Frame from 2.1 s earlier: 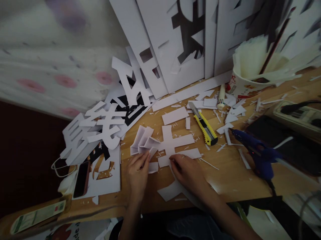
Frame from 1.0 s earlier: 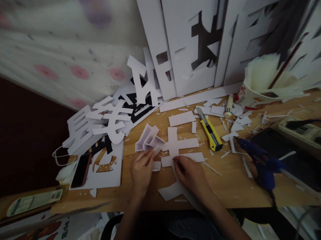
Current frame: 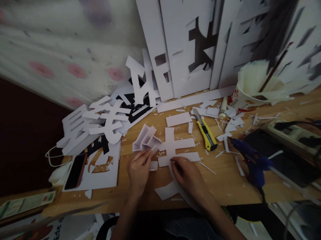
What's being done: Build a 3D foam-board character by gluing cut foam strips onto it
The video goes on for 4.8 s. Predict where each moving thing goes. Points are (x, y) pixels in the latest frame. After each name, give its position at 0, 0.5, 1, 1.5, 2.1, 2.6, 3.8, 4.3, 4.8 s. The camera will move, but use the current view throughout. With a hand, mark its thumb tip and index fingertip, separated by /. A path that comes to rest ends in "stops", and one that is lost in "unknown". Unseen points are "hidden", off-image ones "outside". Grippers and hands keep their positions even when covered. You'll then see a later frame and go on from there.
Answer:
left hand: (151, 152)/(153, 150) (148, 154)/(150, 149) (146, 154)/(147, 154) stops
right hand: (175, 164)/(171, 163) (212, 171)/(214, 175) (219, 171)/(219, 176) (216, 172)/(218, 165) (188, 192)/(186, 196) (223, 172)/(224, 167) (226, 153)/(226, 156) (224, 153)/(223, 156) (217, 123)/(219, 124)

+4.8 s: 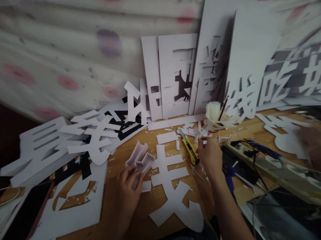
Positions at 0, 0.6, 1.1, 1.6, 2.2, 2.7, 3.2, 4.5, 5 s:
thin white foam stick: hidden hidden (209, 174) (197, 183) (181, 201) (184, 197) (177, 196) (180, 202) (184, 216)
left hand: (142, 173)/(142, 172) (141, 172)/(142, 171) (142, 172)/(142, 171) (147, 179)/(146, 170) (174, 191)/(176, 198) (176, 196)/(182, 189) (172, 197)/(176, 189) (178, 205)/(178, 206) unknown
right hand: (198, 140)/(199, 141) (180, 148)/(182, 151) (208, 177)/(210, 181) (201, 192)/(197, 197) (179, 205)/(176, 214) (186, 202)/(189, 213) (181, 202)/(176, 209) (183, 208)/(181, 215) (186, 223)/(193, 235)

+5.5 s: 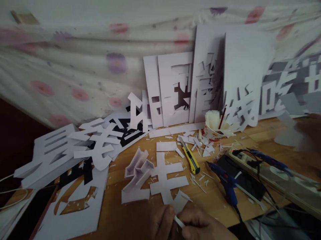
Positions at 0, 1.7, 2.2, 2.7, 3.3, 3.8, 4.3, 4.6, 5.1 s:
thin white foam stick: (179, 222) hidden (156, 183) (146, 186) (147, 183) (151, 180) (154, 177) (155, 176) (157, 172)
right hand: (184, 233)/outside (167, 220)/(167, 216) (159, 183)/(158, 186) (153, 187)/(152, 192) (153, 183)/(151, 186) (155, 180)/(155, 184) (157, 178)/(158, 183) (158, 176)/(160, 183) (158, 174)/(160, 180)

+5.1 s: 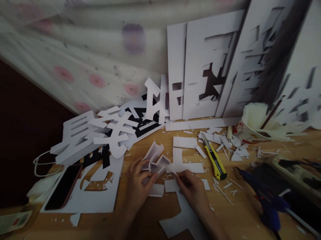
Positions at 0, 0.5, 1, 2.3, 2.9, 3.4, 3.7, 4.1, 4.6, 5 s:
thin white foam stick: (174, 171) (171, 172) (172, 174) (190, 177) (160, 228) (178, 184) (185, 194) (213, 182) (212, 183) (228, 189)
left hand: (155, 172)/(154, 179) (155, 173)/(153, 179) (154, 172)/(153, 177) (171, 181)/(173, 170) (164, 192)/(176, 188) (189, 217)/(182, 218) (183, 208)/(181, 191) (160, 165)/(157, 154) (157, 168)/(156, 165) (160, 169)/(157, 168)
right hand: (175, 174)/(176, 180) (174, 175)/(173, 177) (176, 176)/(175, 179) (194, 182)/(191, 184) (163, 224)/(161, 221) (183, 193)/(181, 187) (187, 199)/(188, 200) (214, 191)/(209, 185) (214, 192)/(209, 187) (227, 193)/(224, 187)

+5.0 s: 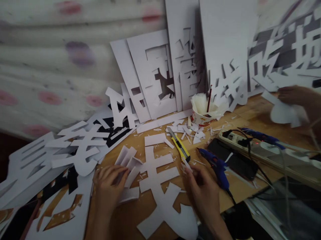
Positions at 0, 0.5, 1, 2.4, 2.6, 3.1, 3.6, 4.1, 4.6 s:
left hand: (128, 169)/(127, 170) (125, 169)/(125, 169) (128, 174)/(130, 173) (121, 181)/(122, 178) (121, 181)/(123, 180) (121, 181)/(123, 180) (120, 181)/(120, 181) stops

